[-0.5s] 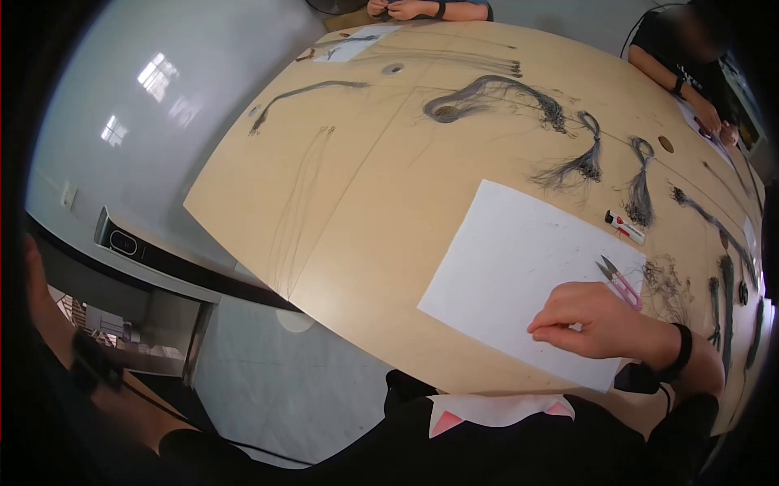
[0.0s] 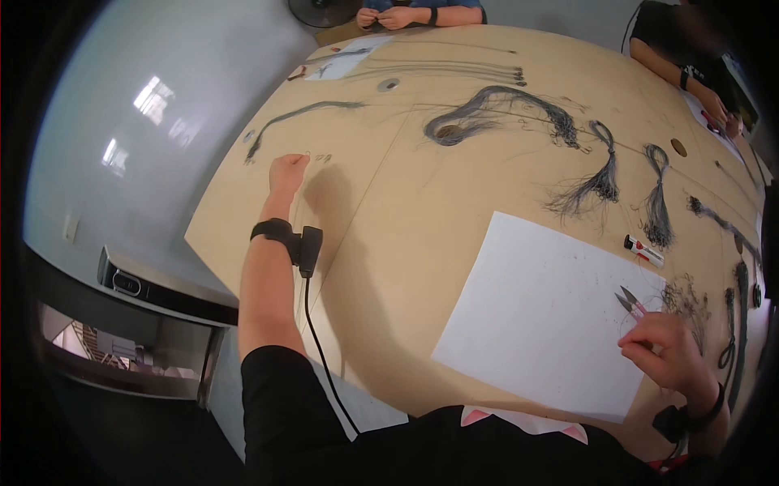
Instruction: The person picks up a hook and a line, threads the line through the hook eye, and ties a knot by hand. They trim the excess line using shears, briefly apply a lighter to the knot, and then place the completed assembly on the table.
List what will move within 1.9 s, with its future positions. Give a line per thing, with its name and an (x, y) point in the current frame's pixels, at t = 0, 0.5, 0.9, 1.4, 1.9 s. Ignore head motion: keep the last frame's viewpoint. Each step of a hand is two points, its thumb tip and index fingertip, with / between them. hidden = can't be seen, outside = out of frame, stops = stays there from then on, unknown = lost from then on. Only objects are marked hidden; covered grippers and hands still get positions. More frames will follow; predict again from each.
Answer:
left hand: (306, 157)/(303, 162) (302, 157)/(294, 148) (636, 202)/(620, 113) (625, 235)/(611, 193) (628, 248)/(615, 211)
right hand: (627, 353)/(627, 349) (664, 326)/(664, 319) (753, 294)/(753, 287) (717, 315)/(720, 320) (719, 309)/(719, 317)

